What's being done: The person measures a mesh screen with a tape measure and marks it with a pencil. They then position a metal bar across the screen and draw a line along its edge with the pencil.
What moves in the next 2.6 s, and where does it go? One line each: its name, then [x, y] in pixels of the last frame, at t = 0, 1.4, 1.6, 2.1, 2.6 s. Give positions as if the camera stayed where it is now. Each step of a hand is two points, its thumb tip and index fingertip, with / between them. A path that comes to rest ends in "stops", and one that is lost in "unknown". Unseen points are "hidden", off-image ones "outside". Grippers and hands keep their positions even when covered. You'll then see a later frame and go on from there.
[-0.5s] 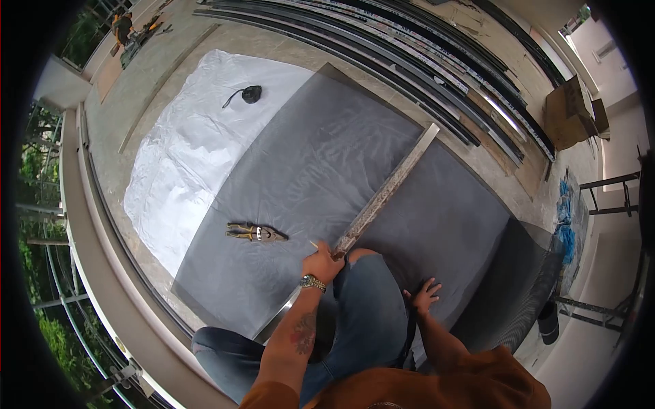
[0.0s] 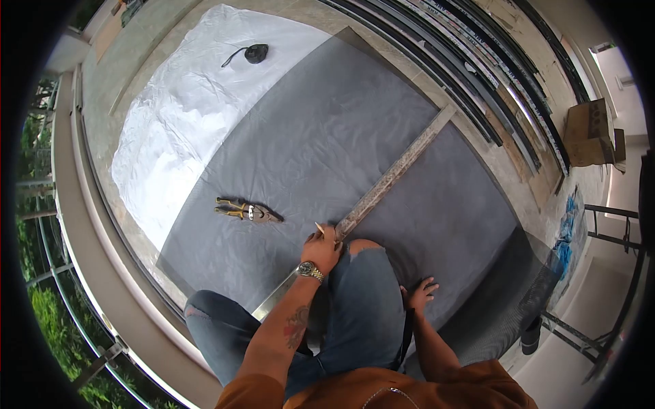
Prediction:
long metal bar: [354, 217] [353, 232] stops
short wooden pencil: [320, 229] [283, 275] [280, 270] [282, 268] [286, 268]
left hand: [340, 245]/[329, 235] [293, 286]/[293, 282] [290, 280]/[289, 277] stops
right hand: [399, 289]/[433, 279] [397, 173]/[406, 178] [404, 175]/[413, 180] [394, 165]/[410, 175] [404, 168]/[416, 175]

